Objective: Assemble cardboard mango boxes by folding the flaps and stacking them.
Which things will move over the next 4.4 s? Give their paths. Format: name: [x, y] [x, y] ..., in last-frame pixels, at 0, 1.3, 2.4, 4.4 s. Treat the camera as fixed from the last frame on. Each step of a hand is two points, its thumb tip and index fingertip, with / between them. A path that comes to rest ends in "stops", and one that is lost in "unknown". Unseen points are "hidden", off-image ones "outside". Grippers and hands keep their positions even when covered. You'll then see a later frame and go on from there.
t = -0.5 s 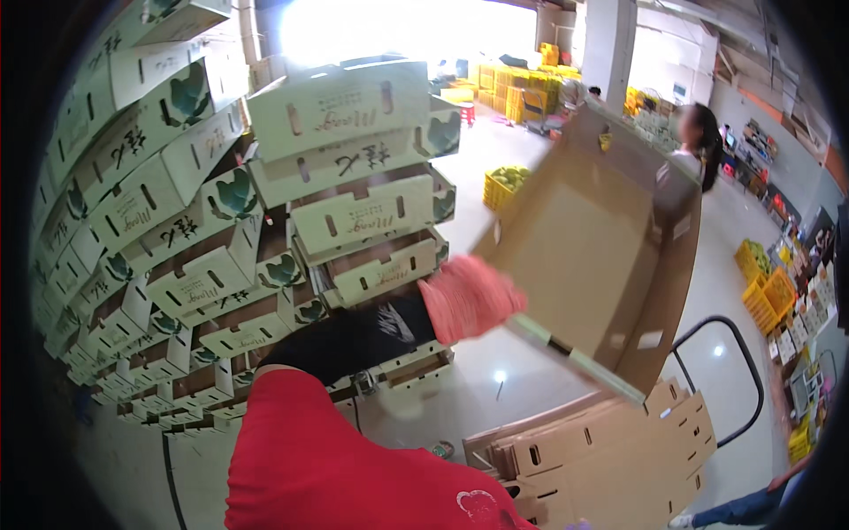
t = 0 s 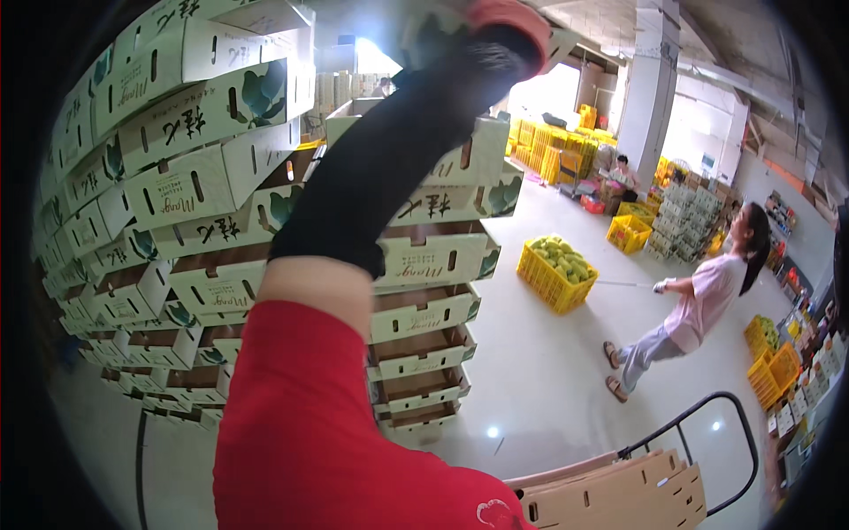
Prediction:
pale green cardboard mango box: [471, 40] [412, 84] [421, 83] [421, 83]
left hand: [518, 45]/[517, 41] [554, 87]/[545, 69] [513, 442]/[520, 429] [422, 246]/[414, 232]
right hand: [531, 487]/[545, 480] [509, 471]/[520, 465] outside [484, 225]/[496, 214]

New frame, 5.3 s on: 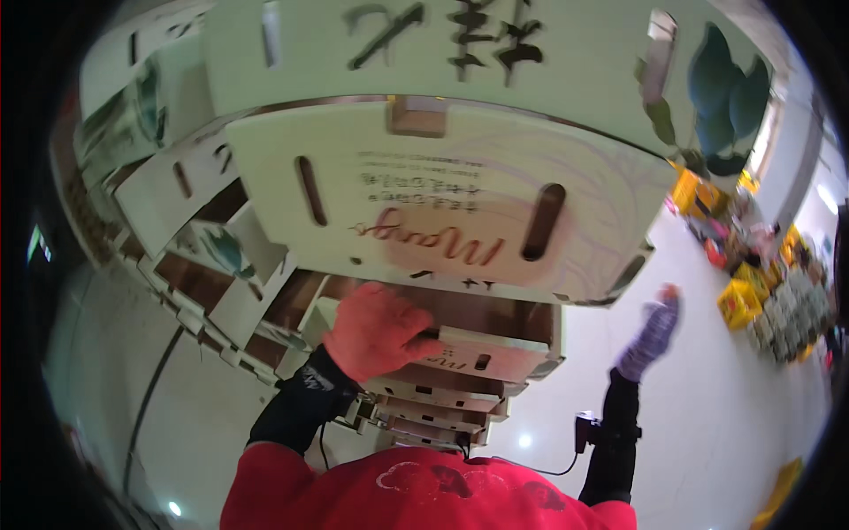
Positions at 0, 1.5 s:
left hand: [434, 347]/[425, 325] [303, 189]/[300, 186]
right hand: [645, 312]/[666, 293] [581, 252]/[595, 241]

